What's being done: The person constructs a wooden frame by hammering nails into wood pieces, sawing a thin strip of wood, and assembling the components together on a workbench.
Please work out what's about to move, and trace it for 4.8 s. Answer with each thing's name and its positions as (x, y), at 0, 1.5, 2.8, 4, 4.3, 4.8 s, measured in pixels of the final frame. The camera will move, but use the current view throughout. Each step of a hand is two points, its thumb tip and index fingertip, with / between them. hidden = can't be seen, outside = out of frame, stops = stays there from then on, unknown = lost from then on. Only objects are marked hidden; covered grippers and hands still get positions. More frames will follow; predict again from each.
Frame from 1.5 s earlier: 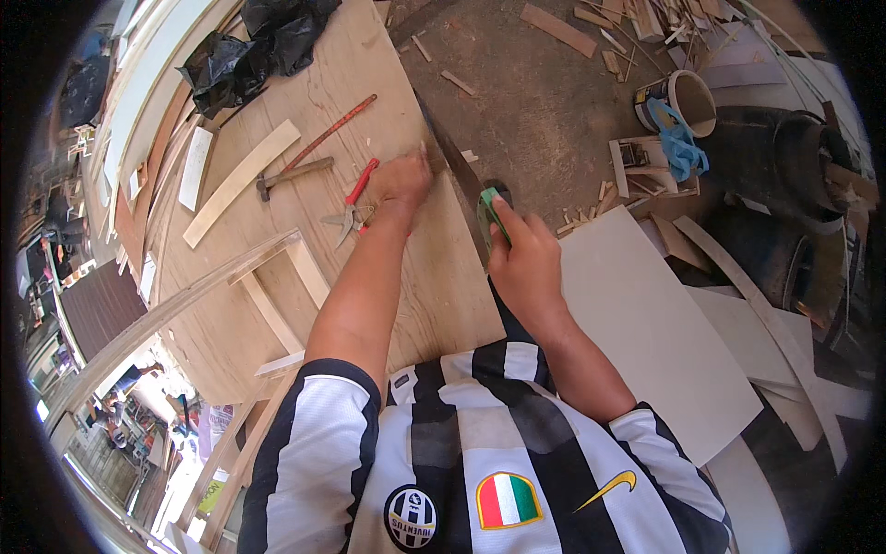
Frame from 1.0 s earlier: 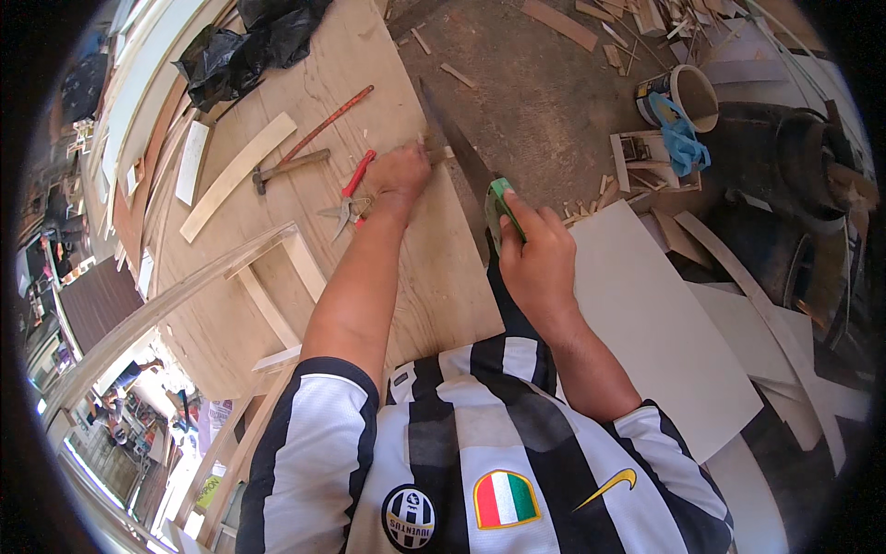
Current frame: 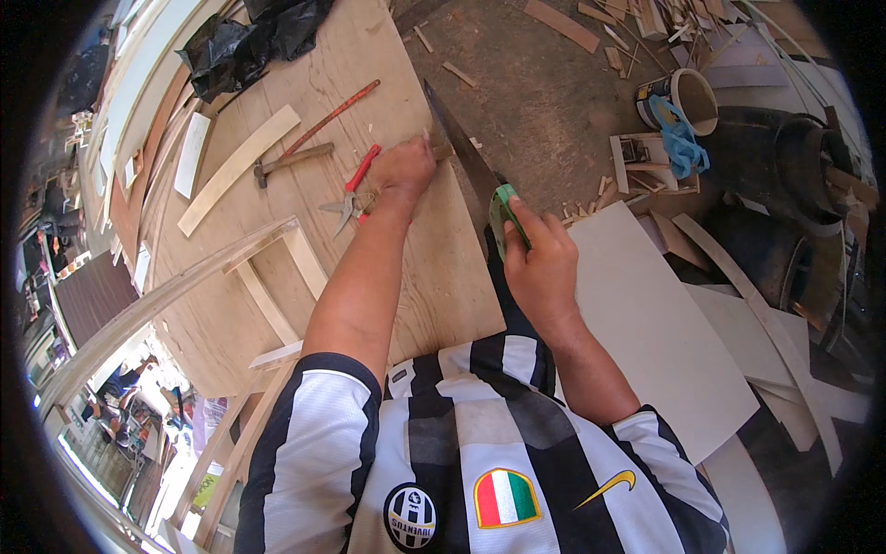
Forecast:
hand saw with green handle: (480, 175) (467, 155) stops
right hand: (511, 230)/(513, 204) (496, 195)/(491, 166) (487, 183)/(483, 159) (491, 181)/(483, 156) (493, 191)/(488, 163) (502, 203)/(493, 169)

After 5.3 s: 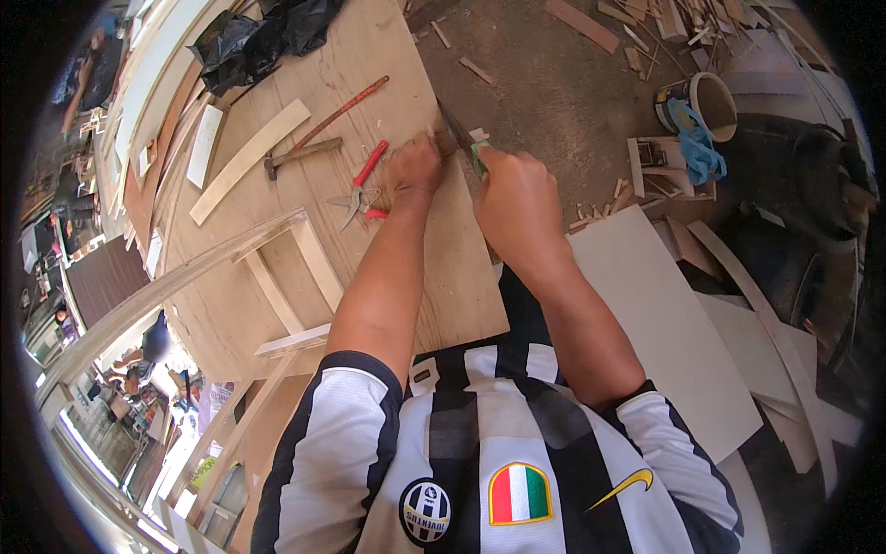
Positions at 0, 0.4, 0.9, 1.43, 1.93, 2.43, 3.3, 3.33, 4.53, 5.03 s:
hand saw with green handle: (465, 143) (488, 172) (336, 81) (287, 85) (305, 107) stops
short thin wood strip: (444, 144) (446, 148) (390, 159) (350, 200) (374, 284) (418, 349) (513, 441) (514, 441) (405, 319) (329, 354)
red-handled snips: (357, 194) (357, 194) (357, 194) (357, 194) (362, 208) (382, 309) (514, 439) (515, 438) (385, 205) (373, 240)
left hand: (430, 138)/(421, 149) (435, 138)/(425, 151) (384, 147)/(405, 167) (331, 199)/(361, 186) (355, 286)/(393, 281) (398, 353)/(413, 333) (511, 439)/(516, 425) (512, 439)/(517, 426) (377, 331)/(383, 320) (306, 369)/(304, 380)
right hand: (493, 184)/(485, 160) (513, 215)/(511, 202) (477, 144)/(444, 118) (374, 88)/(343, 89) (403, 216)/(368, 170) (411, 285)/(389, 265) (521, 385)/(486, 389) (521, 386)/(488, 389) (412, 196)/(369, 191) (359, 356)/(313, 353)

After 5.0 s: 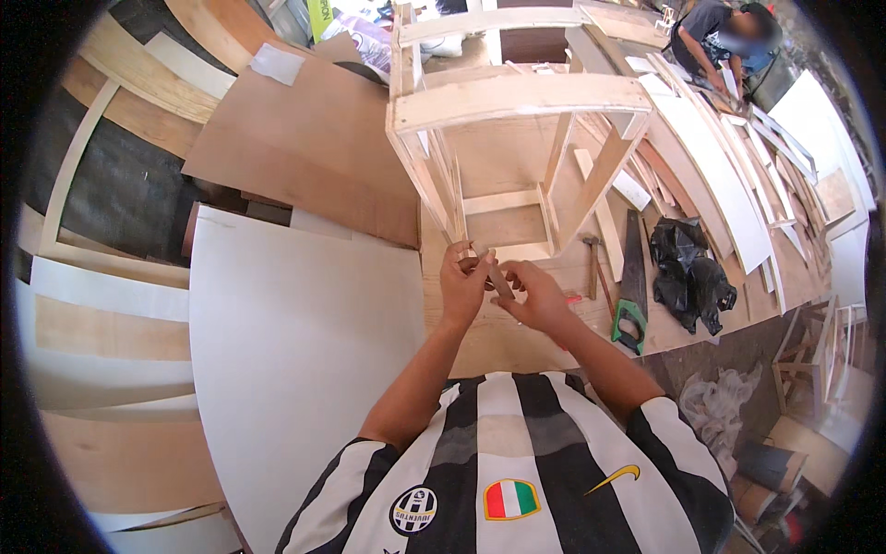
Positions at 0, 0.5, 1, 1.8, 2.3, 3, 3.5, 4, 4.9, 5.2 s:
short thin wood strip: (497, 278) (421, 137) (419, 72) (426, 71) (415, 73) (428, 76) (460, 85) (524, 117) (531, 120) (557, 65)
wooden frame: (509, 138) (509, 138) (509, 138) (509, 138) (509, 138) (489, 132) (466, 138) (490, 149) (497, 153) (496, 155)
left hand: (490, 256)/(472, 241) (406, 128)/(383, 94) (416, 67)/(415, 54) (416, 65)/(415, 44) (398, 27)/(422, 22) (425, 104)/(446, 47) (444, 93)/(443, 53) (506, 149)/(480, 92) (495, 136)/(495, 102) (479, 50)/(464, 36)
right hand: (494, 302)/(502, 269) (440, 217)/(438, 173) (412, 97)/(427, 91) (433, 87)/(441, 80) (411, 106)/(439, 103) (427, 109)/(449, 111) (464, 115)/(496, 105) (570, 160)/(575, 123) (561, 146)/(566, 115) (569, 108)/(589, 93)

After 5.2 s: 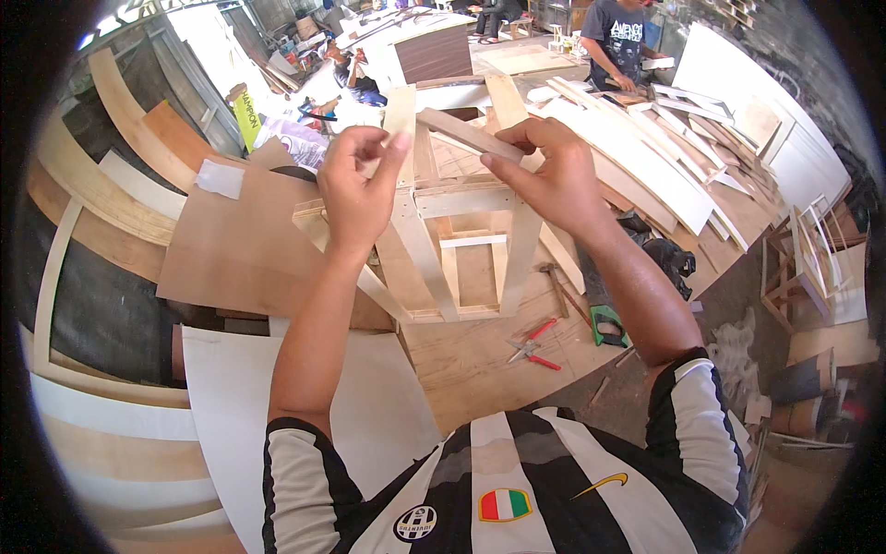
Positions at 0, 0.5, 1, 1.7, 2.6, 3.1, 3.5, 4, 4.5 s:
short thin wood strip: (469, 134) (444, 139) (447, 156) (462, 176) (462, 176) (439, 169) hidden hidden hidden
wooden frame: (443, 219) (443, 219) (443, 219) (443, 219) (443, 219) (474, 203) (471, 199) (462, 192) (455, 194)
left hand: (410, 141)/(396, 131) (438, 117)/(437, 121) (435, 139)/(443, 143) (438, 199)/(440, 169) (434, 194)/(438, 175) (411, 188)/(423, 166) (368, 196)/(386, 176) (377, 211)/(379, 186) (363, 211)/(366, 189)
right hand: (487, 165)/(499, 147) (453, 194)/(469, 152) (487, 151)/(485, 138) (498, 183)/(499, 159) (500, 183)/(503, 170) (605, 209)/(609, 207) (645, 285)/(646, 278) (632, 283)/(630, 286) (628, 285)/(628, 284)

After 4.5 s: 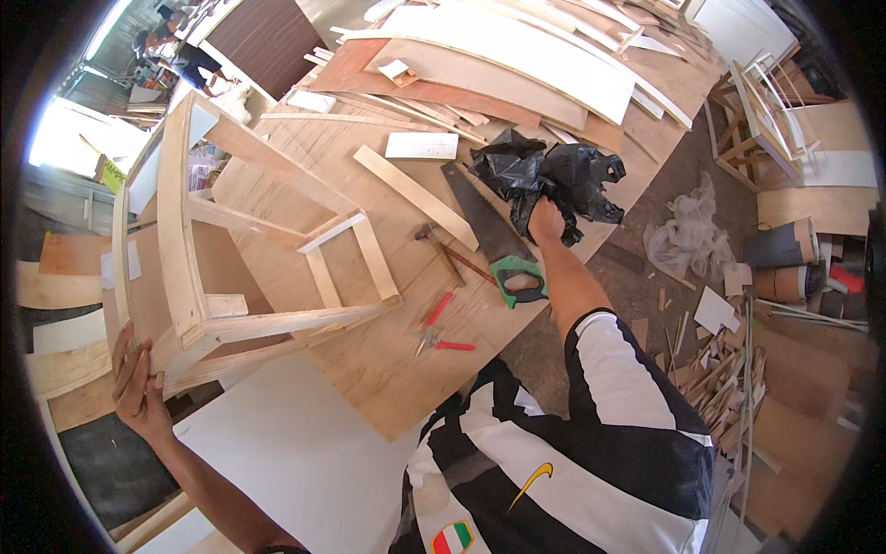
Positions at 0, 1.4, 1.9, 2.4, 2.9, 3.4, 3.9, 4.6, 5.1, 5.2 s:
wooden frame: (235, 256) (210, 328) stops
small nail: hidden (250, 211) (210, 292) (208, 273) (213, 275) (217, 277) (210, 283) hidden hidden hidden
left hand: (155, 372)/(147, 344) (171, 338)/(159, 324) (173, 339)/(160, 325) (174, 339)/(161, 323) (174, 338)/(162, 322) (176, 340)/(162, 324) (174, 340)/(162, 323) (173, 339)/(159, 323) (175, 352)/(161, 334) (174, 352)/(159, 334)
right hand: (540, 208)/(541, 205) (233, 233)/(233, 211) (212, 306)/(199, 308) (181, 281)/(180, 269) (191, 286)/(191, 277) (208, 279)/(197, 289) (199, 302)/(187, 294) (418, 231)/(431, 220) (455, 263)/(461, 263) (453, 249)/(457, 256)

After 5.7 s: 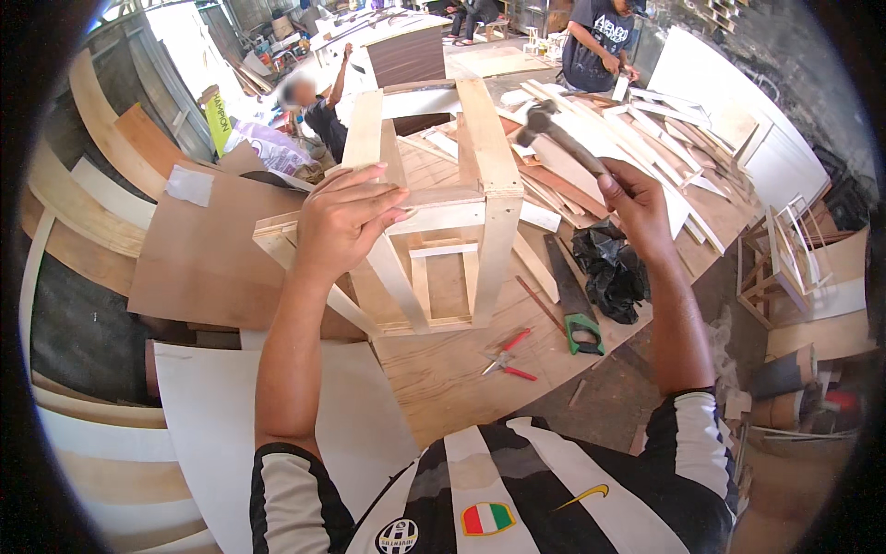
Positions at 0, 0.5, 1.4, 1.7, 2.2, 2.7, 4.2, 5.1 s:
short thin wood strip: (435, 195) (440, 194) (439, 194) (438, 193) (439, 193) (440, 193) (438, 194) (458, 197)
hammer with wooden handle: (570, 145) (525, 170) (511, 173) (509, 173) (507, 138) (499, 133) (507, 170) (605, 155)
right hand: (599, 175)/(594, 166) (583, 184)/(580, 164) (577, 188)/(580, 166) (577, 187)/(579, 166) (580, 164)/(578, 145) (581, 153)/(575, 134) (576, 171)/(572, 156) (545, 173)/(535, 164)

